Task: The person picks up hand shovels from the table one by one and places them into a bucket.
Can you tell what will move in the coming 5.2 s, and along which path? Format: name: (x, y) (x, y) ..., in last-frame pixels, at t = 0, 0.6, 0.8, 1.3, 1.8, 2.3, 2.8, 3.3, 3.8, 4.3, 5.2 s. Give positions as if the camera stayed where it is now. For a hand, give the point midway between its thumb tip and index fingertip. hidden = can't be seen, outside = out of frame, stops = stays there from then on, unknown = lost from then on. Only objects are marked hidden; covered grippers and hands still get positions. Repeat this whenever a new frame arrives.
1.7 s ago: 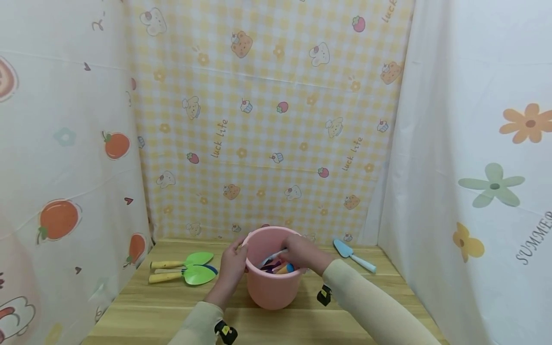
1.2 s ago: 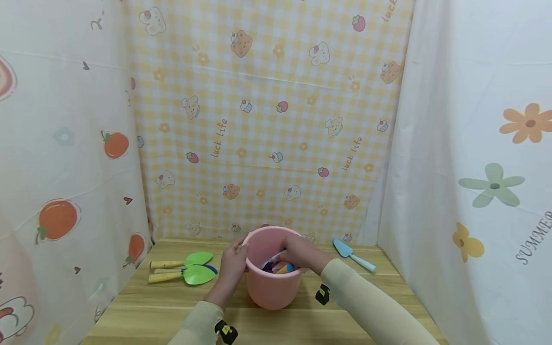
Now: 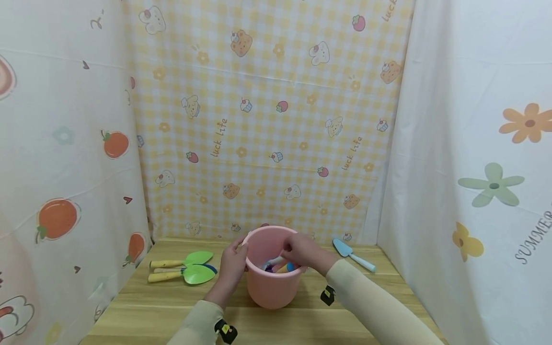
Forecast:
light blue hand shovel: (351, 255) (351, 255) (351, 255) (351, 255) (351, 255) (351, 254) (351, 254) (353, 256) (350, 256) (346, 254) (332, 246)
right hand: (280, 257) (297, 241) (310, 240) (346, 249) (356, 259) (360, 266) (363, 270) (360, 272) (352, 269) (348, 265) (338, 258)

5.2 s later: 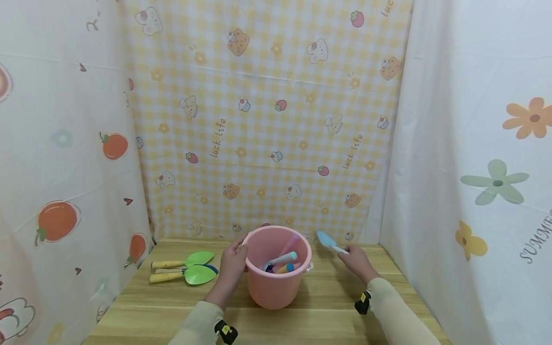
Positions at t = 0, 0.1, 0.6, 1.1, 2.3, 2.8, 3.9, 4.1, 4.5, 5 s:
light blue hand shovel: (333, 245) (332, 244) (329, 239) (325, 231) (307, 228) (299, 231) (289, 237) (287, 238) (283, 240) (277, 249)
right hand: (339, 257) (338, 256) (336, 251) (333, 245) (317, 240) (311, 241) (302, 245) (300, 246) (294, 246) (288, 251)

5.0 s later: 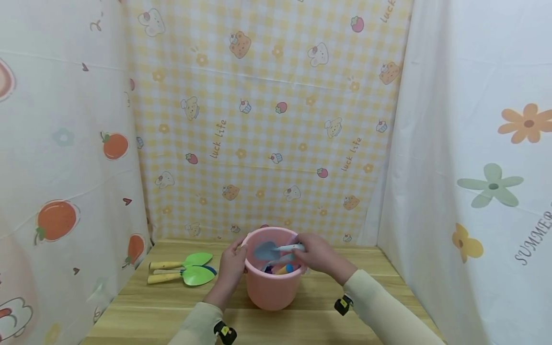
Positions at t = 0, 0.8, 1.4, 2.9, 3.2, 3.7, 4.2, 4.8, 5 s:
light blue hand shovel: (277, 250) (275, 258) (273, 259) stops
right hand: (287, 252) (281, 257) (276, 260) (276, 266) (282, 252) (300, 241) stops

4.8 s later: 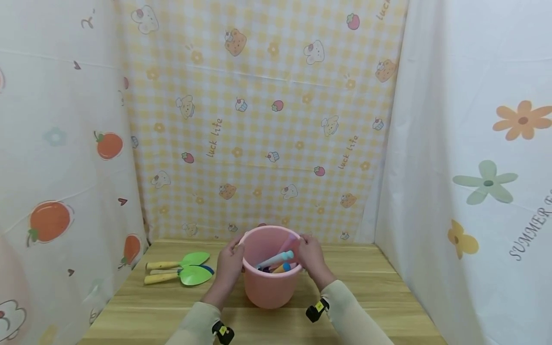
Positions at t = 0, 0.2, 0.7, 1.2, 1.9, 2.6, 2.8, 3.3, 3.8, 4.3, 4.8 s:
left hand: (239, 240) (239, 240) (239, 240) (237, 241) (197, 251) (167, 269) (168, 274) (165, 279) (163, 279) (164, 282) (169, 279)

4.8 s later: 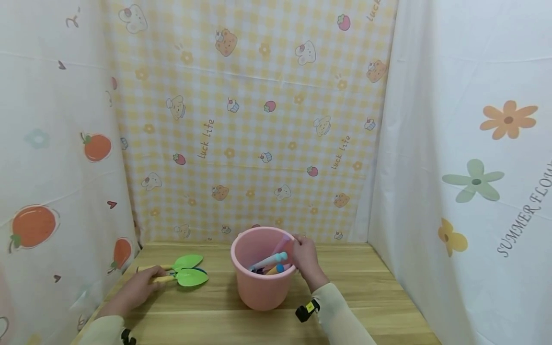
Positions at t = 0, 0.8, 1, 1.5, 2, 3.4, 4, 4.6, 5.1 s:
green shovel with yellow handle: (175, 278) (180, 265) (181, 262) (182, 256) (188, 250) (216, 239) (225, 238) (234, 237) (242, 240)
left hand: (161, 283) (165, 272) (165, 268) (164, 265) (169, 261) (200, 249) (210, 244) (219, 242) (229, 244)

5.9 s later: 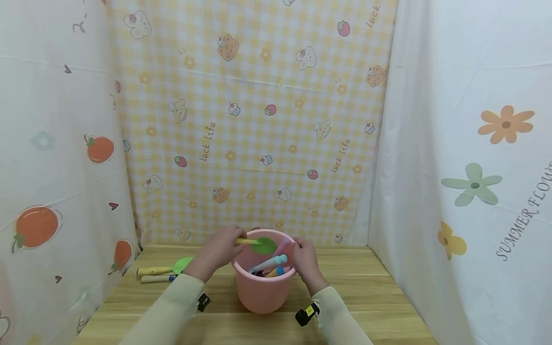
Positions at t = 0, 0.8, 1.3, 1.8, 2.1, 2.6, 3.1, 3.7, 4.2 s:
green shovel with yellow handle: (254, 243) (258, 247) (258, 248) (259, 251) stops
left hand: (242, 246) (250, 248) (251, 249) (252, 252) (253, 253) (251, 258) (250, 259) (238, 235) (201, 243)

